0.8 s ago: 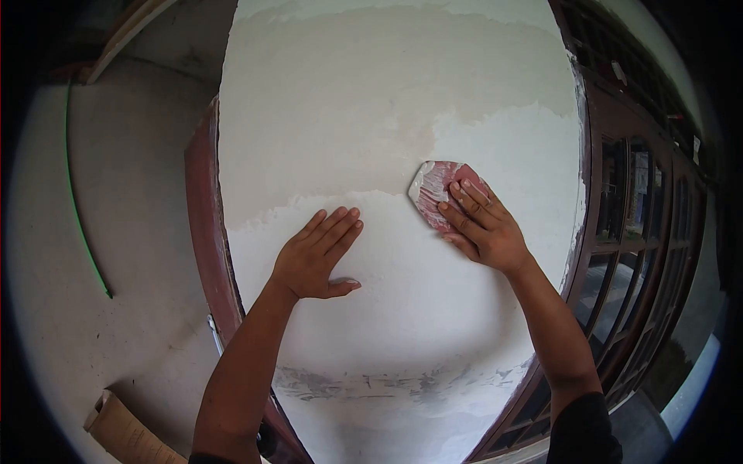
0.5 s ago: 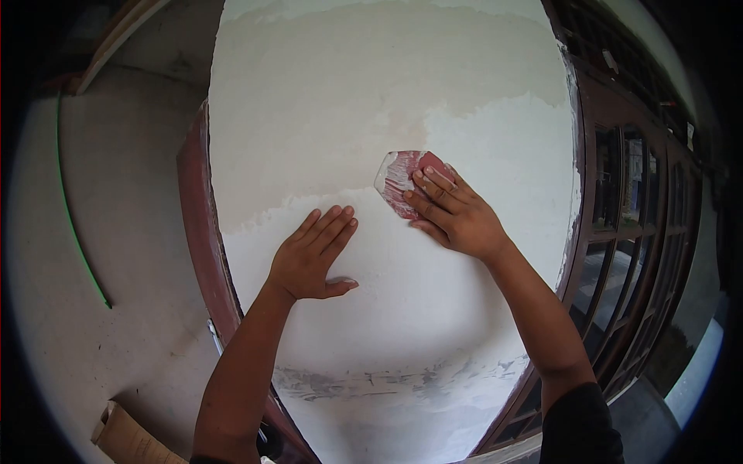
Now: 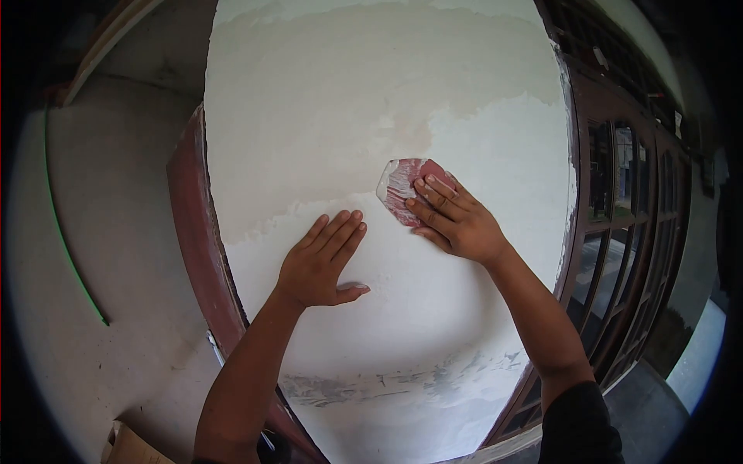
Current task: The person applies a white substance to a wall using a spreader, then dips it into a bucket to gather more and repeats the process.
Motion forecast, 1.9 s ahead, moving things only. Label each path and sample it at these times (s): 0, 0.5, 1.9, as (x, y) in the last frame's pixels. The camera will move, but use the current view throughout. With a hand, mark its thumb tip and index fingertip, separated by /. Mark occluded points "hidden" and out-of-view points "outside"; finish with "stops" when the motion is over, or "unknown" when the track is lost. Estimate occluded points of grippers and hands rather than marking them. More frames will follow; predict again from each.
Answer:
red spreader pad with white residue: (412, 191) (397, 188) (443, 193)
right hand: (418, 233)/(412, 205) (404, 230)/(397, 200) (438, 235)/(439, 203)

